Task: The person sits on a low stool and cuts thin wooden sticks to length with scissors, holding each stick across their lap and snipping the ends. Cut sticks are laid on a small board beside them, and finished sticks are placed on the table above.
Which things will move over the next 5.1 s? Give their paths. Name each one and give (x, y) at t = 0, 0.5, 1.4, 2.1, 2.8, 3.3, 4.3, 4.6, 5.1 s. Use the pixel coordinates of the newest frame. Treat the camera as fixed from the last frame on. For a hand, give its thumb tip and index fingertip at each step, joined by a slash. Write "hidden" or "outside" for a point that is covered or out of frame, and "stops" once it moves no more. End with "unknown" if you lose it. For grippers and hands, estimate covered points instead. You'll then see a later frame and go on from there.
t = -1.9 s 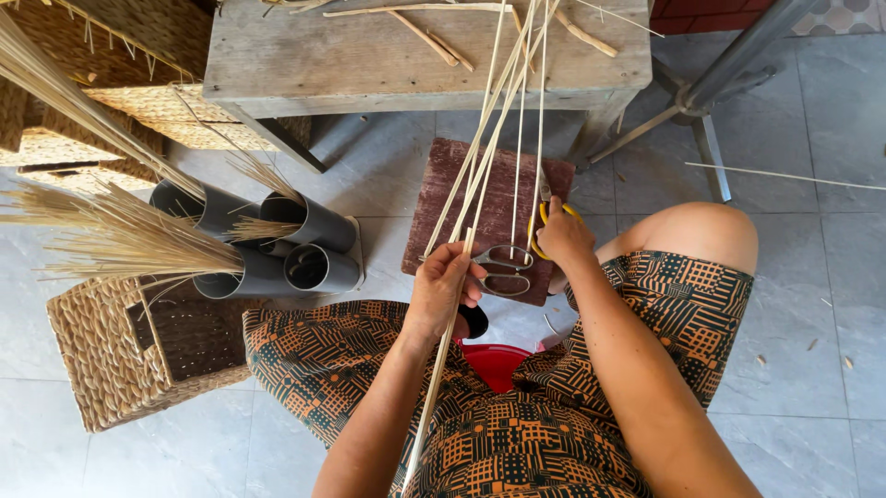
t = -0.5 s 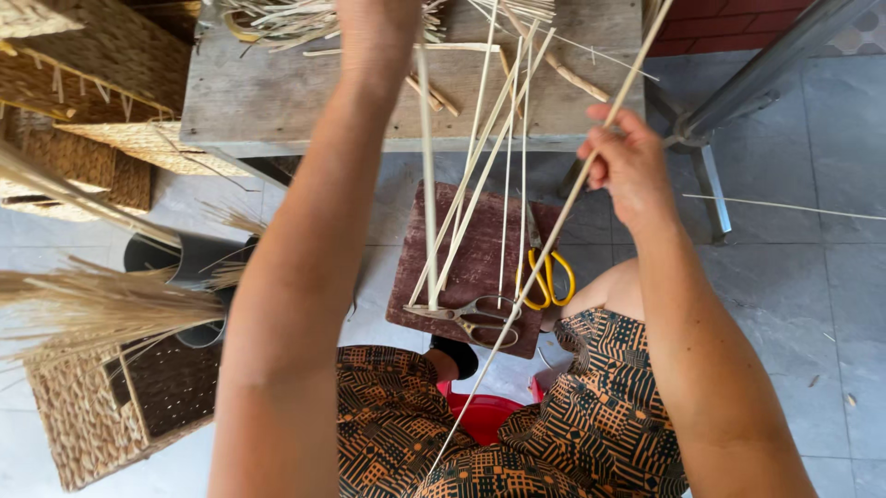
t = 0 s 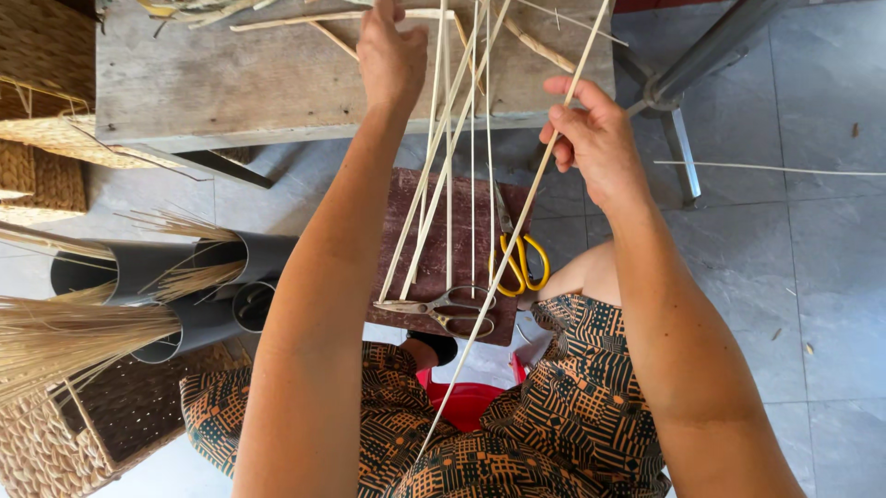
thin wooden stick: (526, 210) (515, 217) (510, 234) (497, 272) (483, 324) (477, 323) (452, 330) (444, 336) (446, 336)
short thin wooden stick: (448, 159) (470, 133) (403, 156) (488, 285) (469, 367) (464, 376) (443, 382) (431, 393) (430, 394)
left hand: (417, 22)/(405, 10) (498, 223)/(491, 213) (453, 220)/(456, 227) (451, 404)/(471, 396) (459, 373)/(475, 366) (449, 381)/(467, 374) (425, 411)/(445, 397) (417, 411)/(435, 400) (412, 432)/(429, 420)
right hand: (553, 110)/(548, 89) (537, 118)/(532, 97) (544, 113)/(536, 92) (530, 150)/(517, 132) (492, 234)/(474, 228) (510, 213)/(501, 217) (479, 225)/(474, 225) (485, 216)/(480, 218) (492, 213)/(489, 215)

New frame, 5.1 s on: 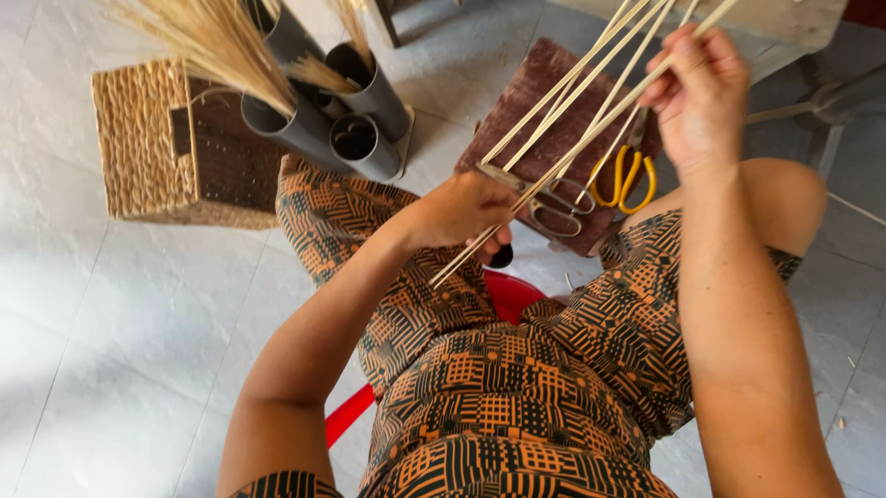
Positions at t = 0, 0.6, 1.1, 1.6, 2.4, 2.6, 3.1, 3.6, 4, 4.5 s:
yellow-handled scissors: (626, 166) (626, 166) (626, 166) (622, 160) (634, 180) (655, 170) (537, 227) (532, 224) (527, 225) (527, 235)
thin wooden stick: (579, 147) (505, 155) (573, 41) (540, 61) (561, 75) (555, 75) (557, 79) (562, 81) (565, 81) (571, 85)
left hand: (511, 214)/(524, 218) (531, 120)/(537, 109) (499, 133)/(508, 146) (458, 173)/(469, 181) (471, 181)/(485, 183) (468, 180)/(481, 171) (472, 182)/(481, 171) (475, 187)/(484, 175) (475, 188)/(484, 180) (481, 187)/(484, 185)
right hand: (685, 40)/(678, 46) (501, 162)/(491, 168) (509, 197)/(503, 193) (632, 174)/(623, 168) (634, 173)/(649, 161) (645, 181)/(671, 150) (515, 228)/(519, 216) (505, 223)/(513, 211) (502, 225)/(515, 212) (507, 233)/(523, 217)

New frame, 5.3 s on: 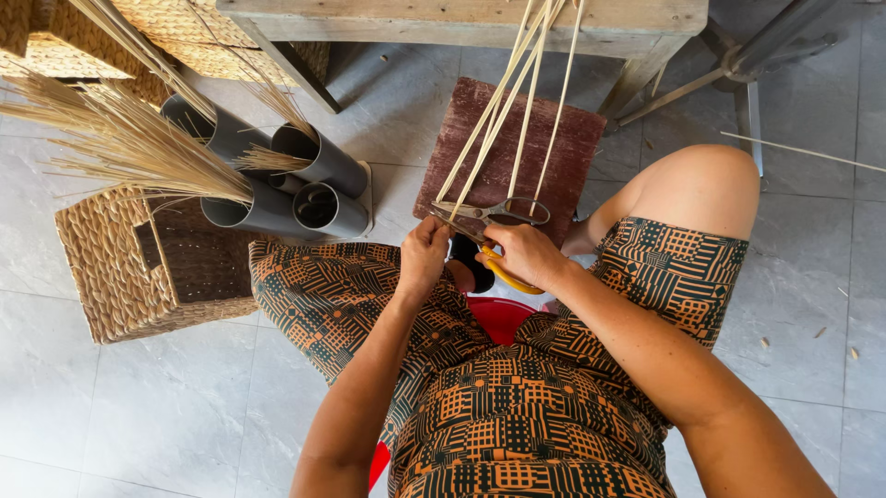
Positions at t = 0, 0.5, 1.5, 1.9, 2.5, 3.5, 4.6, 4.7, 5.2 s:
yellow-handled scissors: (496, 260) (495, 250) (660, 9) (639, 3) (600, 60) (599, 38) (581, 2) (589, 3) (574, 12)
thin wooden stick: (501, 111) (508, 97) (604, 86) (588, 72) hidden hidden hidden hidden hidden
bundle of pale wooden sticks: (493, 100) (493, 100) (493, 100) (493, 100) (493, 100) (507, 84) outside outside (472, 26)
bundle of thin wooden sticks: hidden hidden hidden hidden (567, 85) (579, 89) outside outside (558, 18)
left hand: (444, 227)/(446, 235) (443, 227)/(455, 225) (517, 157)/(516, 144) (527, 142)/(530, 123) (541, 124)/(537, 94) (527, 122)/(478, 85) (492, 81)/(498, 75) (491, 85)/(497, 79) (487, 99)/(492, 89)
right hand: (477, 259)/(488, 241) (467, 254)/(479, 234) (632, 16)/outside (615, 4)/outside (582, 69)/(591, 47) (580, 47)/(603, 25) (556, 7)/outside (561, 6)/outside (552, 14)/outside

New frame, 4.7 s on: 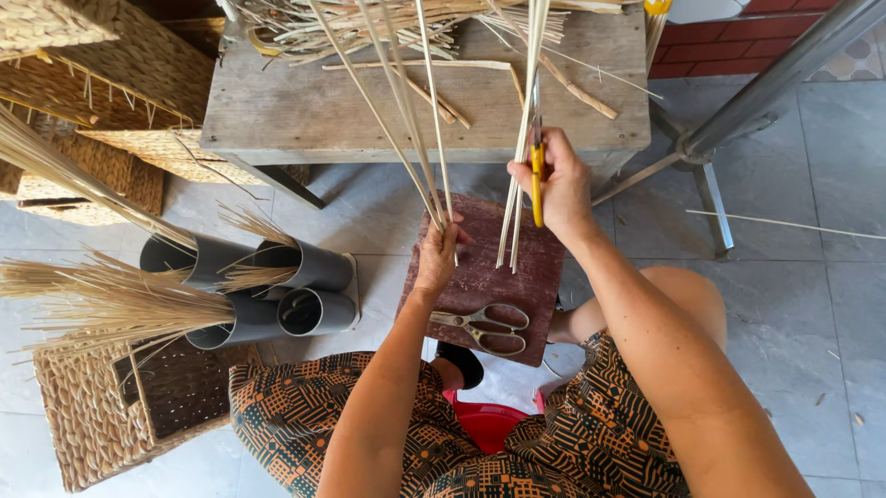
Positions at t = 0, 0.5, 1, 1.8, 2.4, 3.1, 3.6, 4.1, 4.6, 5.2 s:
yellow-handled scissors: (537, 163) (526, 161) (537, 170) (537, 181) (587, 183) (703, 262) (681, 220) (684, 246) (671, 458) (542, 461)
long thin wooden stick: (788, 224) (788, 224) (788, 224) (788, 224) (788, 224) (788, 224) (788, 224) (814, 215) (794, 298) (721, 334)
bundle of pale wooden sticks: (408, 118) (439, 146) (451, 139) (451, 157) stops
bundle of thin wooden sticks: (523, 131) (516, 145) (533, 163) (530, 164) stops
left hand: (458, 221)/(463, 214) (456, 228)/(460, 219) (461, 241)/(441, 217) (523, 269)/(501, 235) (491, 296)/(489, 272) (403, 300)/(408, 293) (406, 294)/(407, 285) (407, 295)/(407, 286) (497, 323)/(519, 310) (477, 394)/(495, 391)
right hand: (512, 165)/(528, 146) (507, 162)/(522, 141) (520, 175)/(538, 152) (521, 184)/(538, 158) (569, 200)/(570, 171) (688, 231)/(686, 250) (674, 187)/(668, 211) (678, 229)/(671, 231) (651, 464)/(638, 414) (529, 492)/(520, 439)

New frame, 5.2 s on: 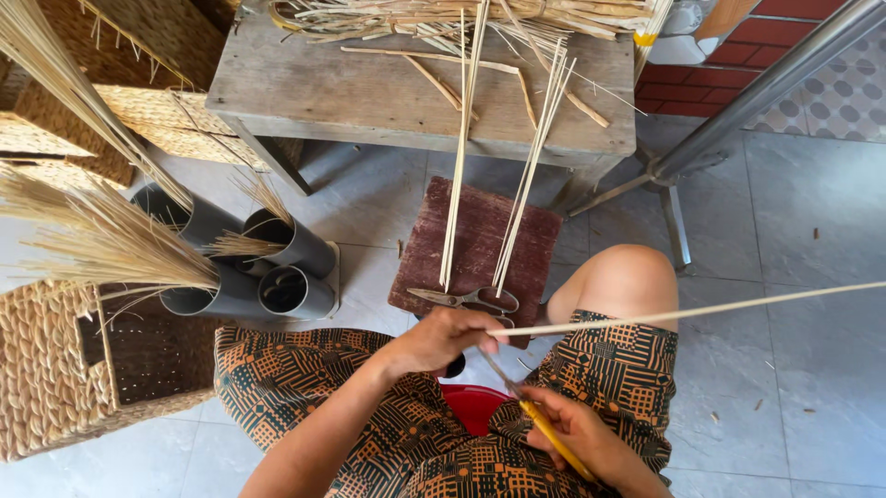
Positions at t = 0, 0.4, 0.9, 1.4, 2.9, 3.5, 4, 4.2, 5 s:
yellow-handled scissors: (537, 415) (534, 301) (526, 255) (533, 264) stops
long thin wooden stick: (692, 310) (671, 255) (663, 252) (668, 305) (656, 342) (655, 331) (650, 325) (649, 324) (623, 328)
left hand: (489, 340)/(505, 338) (433, 339)/(449, 331) (455, 362)/(468, 352) (488, 322)/(491, 306) (436, 356)/(439, 351) (398, 410)/(427, 366) (438, 398)/(475, 374) (438, 400)/(478, 375) (369, 359)/(403, 351)
right hand: (527, 439)/(517, 396) (536, 303)/(548, 280) (527, 256)/(531, 230) (647, 313)/(626, 313) (629, 352)/(614, 324) (703, 360)/(691, 353) (705, 365)/(685, 348) (703, 363)/(684, 351) (678, 365)/(664, 355)

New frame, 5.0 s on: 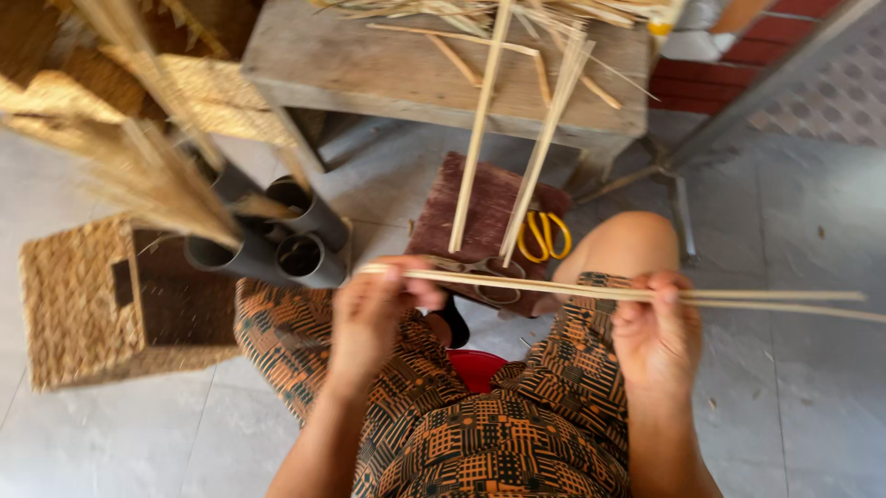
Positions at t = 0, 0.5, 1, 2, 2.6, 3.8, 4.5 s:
yellow-handled scissors: (541, 230) (541, 230) (541, 230) (541, 230) (532, 232) (464, 344) (470, 351)
long thin wooden stick: (623, 293) (589, 297) (577, 279) (450, 271) (448, 258) (439, 264) (491, 238)
left hand: (389, 270)/(419, 268) (239, 253)/(223, 223) (568, 298)/(581, 260) (395, 313)/(403, 306) (389, 303)/(397, 299) (394, 296)/(401, 289) (422, 303)/(426, 303)
right hand: (669, 293)/(657, 285) (495, 298)/(476, 302) (410, 330)/(399, 336) (480, 288)/(478, 274) (533, 244)/(543, 230) (444, 361)/(440, 323) (445, 352)/(453, 339)

